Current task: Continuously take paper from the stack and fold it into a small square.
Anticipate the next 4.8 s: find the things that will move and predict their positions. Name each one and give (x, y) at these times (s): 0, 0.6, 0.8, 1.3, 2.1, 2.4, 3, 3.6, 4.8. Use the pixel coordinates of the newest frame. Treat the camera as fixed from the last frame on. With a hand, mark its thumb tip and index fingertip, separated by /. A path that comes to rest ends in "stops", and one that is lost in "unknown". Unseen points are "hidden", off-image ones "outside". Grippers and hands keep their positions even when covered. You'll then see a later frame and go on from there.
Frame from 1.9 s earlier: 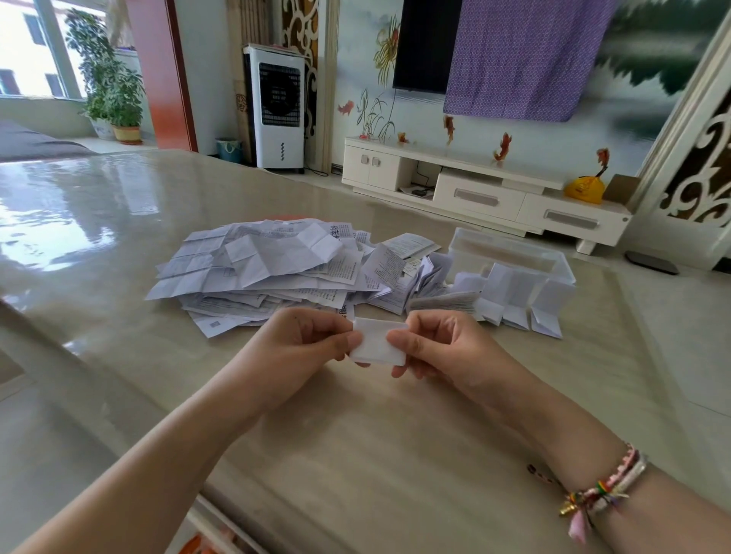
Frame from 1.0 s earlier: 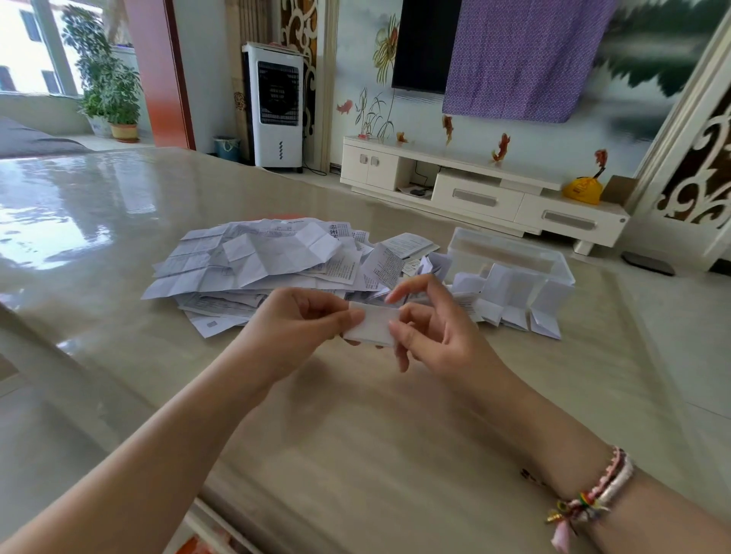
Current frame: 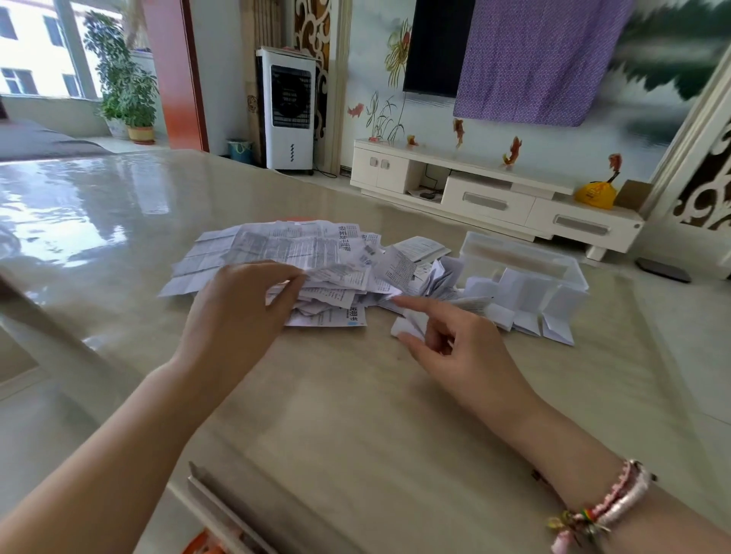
small leaflet with bold black heading: (318, 278) (389, 343) (391, 387) (384, 346) (376, 361) (383, 352) (382, 360) stops
left hand: (299, 274)/(305, 277) (342, 354)/(358, 337) (350, 397)/(366, 369) (367, 359)/(351, 359) (374, 386)/(374, 349) (369, 357)/(365, 366) (361, 353)/(363, 347) (355, 334)/(345, 315) (353, 336)/(341, 300)
right hand: (401, 333)/(391, 296) (410, 364)/(395, 346) (402, 389)/(387, 366) (400, 351)/(402, 341) (392, 380)/(383, 353) (392, 379)/(382, 351) (397, 356)/(417, 372) (398, 336)/(426, 356) (420, 346)/(410, 334)

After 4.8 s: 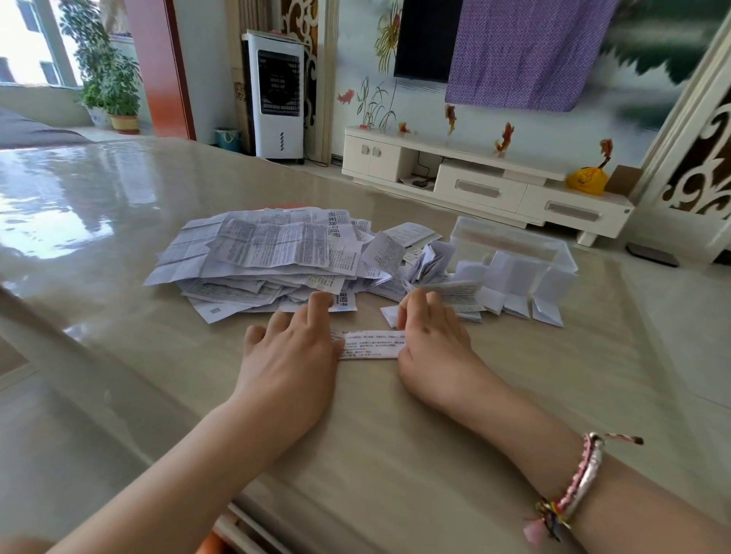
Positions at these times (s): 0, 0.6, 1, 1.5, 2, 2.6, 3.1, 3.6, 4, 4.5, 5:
small leaflet with bold black heading: (371, 345) (362, 345) (356, 330) (376, 328) (379, 318) (449, 295) (502, 320) (508, 322) (515, 323) stops
printed leaflet with blue stripe: (271, 244) (271, 244) (271, 244) (271, 244) (271, 244) (271, 244) (271, 244) (324, 257) (335, 306) (347, 321) (351, 345)
left hand: (342, 320)/(330, 285) (358, 360)/(349, 337) (329, 318)/(332, 289) (365, 328)/(374, 310) (360, 313)/(363, 298) (356, 281)/(360, 288) (346, 281)/(341, 270) (319, 265)/(326, 253) (333, 324)/(335, 279) (334, 327)/(332, 305) (332, 353)/(337, 285)
right hand: (410, 330)/(399, 318) (372, 360)/(369, 335) (384, 341)/(379, 345) (376, 332)/(372, 329) (385, 303)/(393, 310) (462, 292)/(459, 287) (513, 308)/(516, 306) (454, 286)/(451, 282) (400, 322)/(398, 279) (391, 320)/(390, 322) (385, 347)/(416, 341)

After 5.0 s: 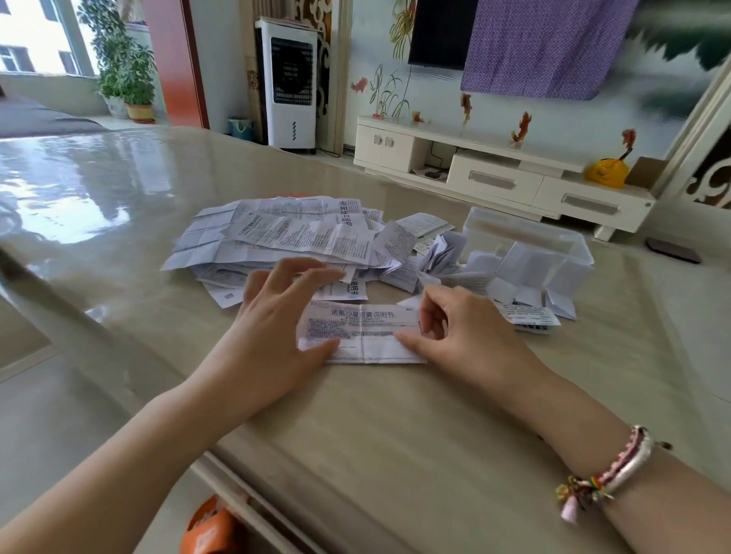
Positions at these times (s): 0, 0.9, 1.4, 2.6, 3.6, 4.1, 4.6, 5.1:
printed leaflet with blue stripe: (361, 332) (370, 337) (368, 339) (404, 323) (410, 305) (542, 270) (511, 306) hidden
left hand: (342, 340)/(348, 273) (345, 326)/(342, 304) (349, 332)/(338, 293) (366, 328)/(376, 312) (388, 312)/(377, 308) (443, 284)/(443, 289) (443, 283)/(446, 292) (350, 244)/(358, 246)
right hand: (395, 335)/(426, 330) (398, 321)/(423, 331) (376, 358)/(373, 325) (392, 320)/(412, 291) (420, 293)/(420, 290) (563, 260)/(558, 253) (534, 290)/(535, 291) (491, 275)/(488, 269)

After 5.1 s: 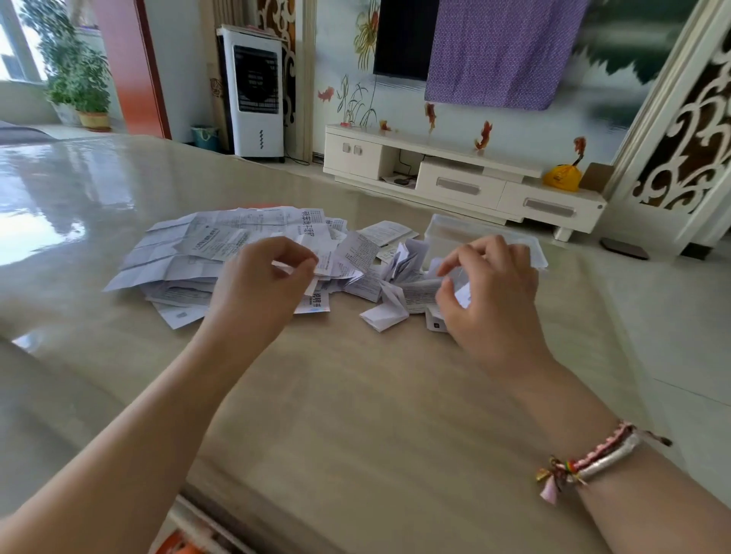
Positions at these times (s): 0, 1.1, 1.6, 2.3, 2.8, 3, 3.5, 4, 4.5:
leaflet with blank white back: (251, 243) (260, 307) (291, 316) (332, 326) (318, 337) (323, 340) (335, 339) (336, 344) (331, 344)
left hand: (307, 257)/(316, 258) (324, 334)/(291, 293) (299, 310)/(306, 320) (307, 276)/(334, 288) (299, 342)/(272, 253) (312, 339)/(313, 314) (310, 335)/(317, 321) (322, 348)/(323, 333) (333, 358)/(325, 339)
right hand: (450, 282)/(447, 277) (383, 310)/(369, 310) (373, 323)/(360, 284) (359, 319)/(388, 338) (318, 389)/(319, 334) (329, 373)/(323, 336) (364, 323)/(363, 329) (345, 363)/(339, 321) (347, 354)/(340, 342)

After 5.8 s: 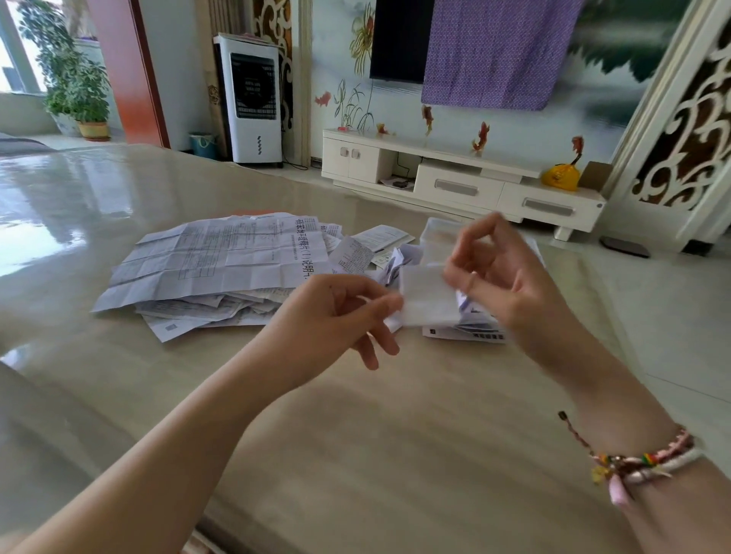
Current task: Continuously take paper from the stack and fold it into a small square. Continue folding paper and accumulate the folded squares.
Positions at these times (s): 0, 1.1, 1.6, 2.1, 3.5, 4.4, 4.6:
leaflet with blank white back: (429, 295) (526, 313) stops
large creased printed leaflet: (217, 259) (217, 259) (218, 263) (244, 228) (302, 307) (288, 327) (298, 328)
left hand: (394, 300)/(397, 316) (310, 258)/(324, 263) (294, 292)/(277, 246) (219, 256)/(243, 251) (242, 341)/(204, 345) (283, 354)/(285, 352) (268, 340)/(269, 345)
right hand: (441, 272)/(457, 261) (430, 286)/(435, 276) (357, 344)/(351, 320) (371, 329)/(352, 316) (365, 336)/(373, 325) (343, 379)/(342, 329) (357, 344)/(357, 345)

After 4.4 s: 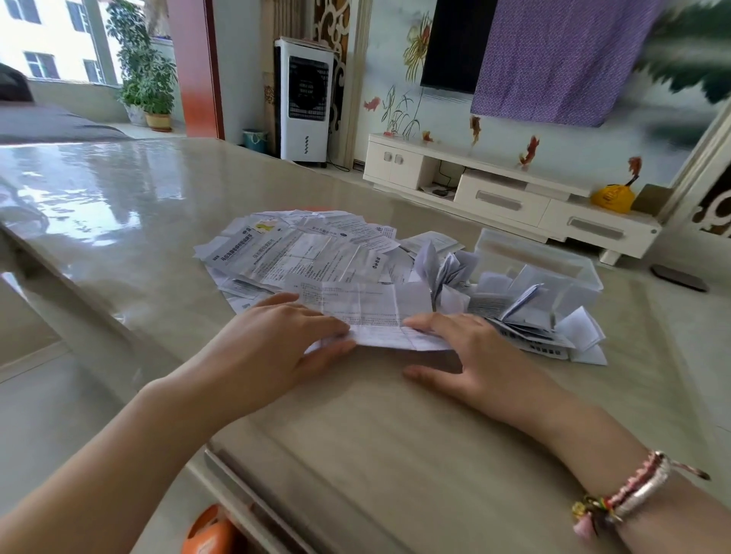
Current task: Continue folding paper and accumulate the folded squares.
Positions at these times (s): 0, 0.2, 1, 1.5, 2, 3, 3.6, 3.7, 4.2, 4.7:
large creased printed leaflet: (363, 314) (374, 316) (393, 335) (403, 327) (384, 294) (416, 341) (398, 314) (402, 308) (416, 319) (405, 318)
left hand: (354, 338)/(348, 339) (347, 323)/(336, 330) (375, 362)/(377, 317) (361, 313)/(362, 306) (388, 338)/(371, 330) (408, 343)/(408, 307) (389, 325)/(397, 313) (389, 304)/(406, 316) (392, 306)/(414, 325) (381, 296)/(376, 322)
right hand: (404, 369)/(400, 324) (416, 339)/(415, 340) (415, 352)/(419, 307) (433, 339)/(430, 348) (414, 344)/(404, 314) (428, 309)/(428, 263) (401, 352)/(423, 264) (405, 338)/(414, 291) (420, 318)/(412, 312) (421, 322)/(419, 316)

